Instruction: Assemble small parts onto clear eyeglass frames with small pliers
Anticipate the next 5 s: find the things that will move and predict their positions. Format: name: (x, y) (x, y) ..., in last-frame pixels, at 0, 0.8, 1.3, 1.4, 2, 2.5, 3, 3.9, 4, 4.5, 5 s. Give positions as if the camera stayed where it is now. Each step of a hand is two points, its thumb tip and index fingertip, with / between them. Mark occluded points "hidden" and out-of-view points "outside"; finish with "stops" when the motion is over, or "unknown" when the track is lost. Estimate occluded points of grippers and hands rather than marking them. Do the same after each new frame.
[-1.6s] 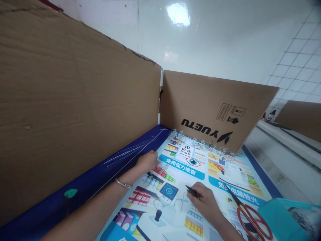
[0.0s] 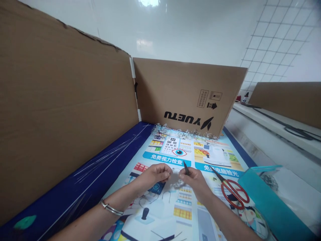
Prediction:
small yellow-handled pliers: (187, 171) (186, 175) (190, 174) (191, 173) (185, 177) (186, 176) (186, 175) (191, 168) (192, 167) (195, 162) (190, 166)
clear eyeglass frame with wire: (175, 182) (174, 186) (176, 190) (176, 191) (175, 191) (174, 189) (174, 191) (172, 189) (172, 189) (172, 188) (170, 184)
left hand: (171, 174)/(171, 175) (171, 174)/(170, 179) (174, 180)/(172, 183) (174, 180)/(172, 182) (174, 178)/(172, 181) (173, 177)/(171, 180) (172, 179)/(174, 181) (171, 177)/(170, 182) (171, 177)/(170, 182) (171, 179)/(171, 182) (169, 174)/(169, 176)
right hand: (182, 175)/(182, 176) (181, 180)/(180, 180) (184, 177)/(184, 178) (184, 175)/(184, 176) (182, 177)/(181, 180) (181, 176)/(181, 180) (181, 176)/(181, 179) (186, 169)/(184, 167) (187, 168)/(185, 165) (194, 163)/(190, 166) (187, 168)/(182, 164)

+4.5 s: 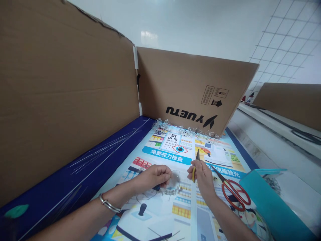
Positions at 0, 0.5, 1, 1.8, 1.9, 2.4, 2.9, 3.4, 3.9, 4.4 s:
small yellow-handled pliers: (197, 161) (192, 164) (182, 174) (181, 175) (181, 175) (181, 177) (180, 178) (184, 174) (183, 175) (182, 176)
clear eyeglass frame with wire: (173, 185) (170, 182) (169, 180) (169, 181) (169, 181) (168, 182) (167, 182) (169, 179) (169, 183) (168, 183)
left hand: (172, 176)/(172, 179) (170, 171)/(169, 173) (168, 169)/(168, 172) (166, 173)/(167, 175) (166, 173)/(167, 176) (165, 173)/(166, 176) (166, 173)/(165, 176) (167, 168)/(168, 172) (169, 174)/(169, 177) (167, 175)/(167, 178)
right hand: (197, 161)/(192, 164) (189, 166)/(184, 162) (181, 177)/(182, 172) (180, 178)/(182, 174) (180, 178)/(183, 175) (179, 179)/(183, 180) (178, 179)/(183, 182) (183, 178)/(183, 171) (181, 179)/(182, 175) (181, 179)/(183, 177)

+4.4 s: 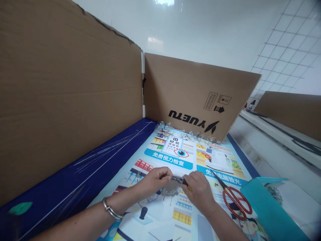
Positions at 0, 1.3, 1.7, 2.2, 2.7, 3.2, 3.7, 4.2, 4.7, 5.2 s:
small yellow-handled pliers: (185, 181) (185, 180) (190, 176) (187, 179) (187, 180) (185, 180) (184, 180) (188, 178) (191, 175) (186, 178)
clear eyeglass frame with wire: (171, 187) (171, 186) (173, 185) (175, 189) (175, 193) (174, 194) (173, 186) (177, 197) (175, 193) (175, 190)
left hand: (170, 179)/(170, 182) (171, 176)/(171, 180) (173, 175)/(173, 178) (176, 180)/(175, 184) (176, 183)/(175, 186) (177, 182)/(174, 187) (172, 171)/(172, 175) (177, 180)/(174, 185) (174, 177)/(172, 181) (173, 175)/(172, 179)
right hand: (183, 184)/(185, 182) (183, 183)/(184, 179) (187, 178)/(185, 178) (184, 182)/(183, 182) (184, 181)/(185, 184) (182, 182)/(183, 186) (181, 183)/(183, 187) (182, 180)/(184, 183) (185, 176)/(184, 179) (180, 182)/(181, 186)

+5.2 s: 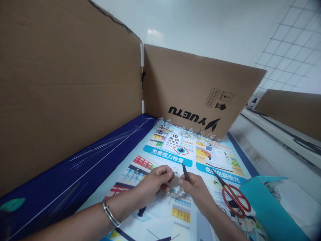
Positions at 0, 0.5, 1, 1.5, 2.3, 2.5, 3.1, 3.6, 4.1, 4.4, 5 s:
small yellow-handled pliers: (187, 176) (185, 177) (184, 178) (183, 179) (184, 178) (184, 178) (185, 176) (183, 181) stops
clear eyeglass frame with wire: (175, 187) (174, 186) (172, 188) (172, 188) (174, 188) (174, 188) (169, 180) (168, 182) stops
left hand: (173, 172)/(172, 177) (172, 174)/(172, 178) (173, 173)/(174, 174) (173, 171)/(174, 176) (172, 171)/(173, 175) (172, 169)/(172, 174) (168, 164)/(169, 170) (167, 165)/(169, 169) (169, 168)/(171, 171) (170, 168)/(171, 172) (171, 168)/(173, 173)
right hand: (180, 180)/(181, 184) (179, 181)/(179, 185) (178, 182)/(176, 185) (178, 183)/(179, 187) (178, 183)/(179, 187) (178, 182)/(178, 186) (183, 179)/(180, 174) (180, 183)/(181, 181) (181, 184)/(182, 184) (180, 185)/(183, 187) (180, 185)/(181, 185)

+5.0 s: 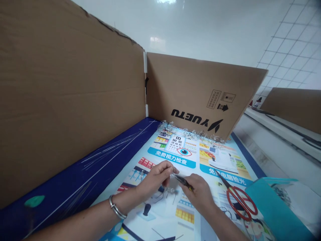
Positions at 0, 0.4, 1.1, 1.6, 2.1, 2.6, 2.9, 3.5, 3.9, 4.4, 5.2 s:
left hand: (173, 167)/(176, 172) (173, 169)/(174, 172) (174, 170)/(177, 172) (173, 170)/(174, 175) (174, 170)/(173, 176) (173, 171)/(173, 176) (172, 171)/(173, 176) (172, 174)/(173, 177) stops

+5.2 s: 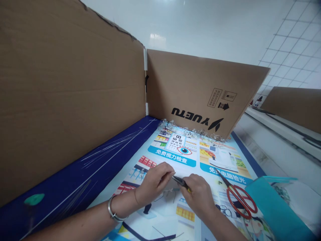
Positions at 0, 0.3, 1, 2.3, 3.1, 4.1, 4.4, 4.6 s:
small yellow-handled pliers: (184, 183) (184, 184) (184, 183) (192, 177) (184, 185) stops
right hand: (184, 186)/(183, 185) (185, 187)/(184, 186) (187, 187)/(186, 185) (189, 177)/(191, 183) (186, 187)/(186, 190) stops

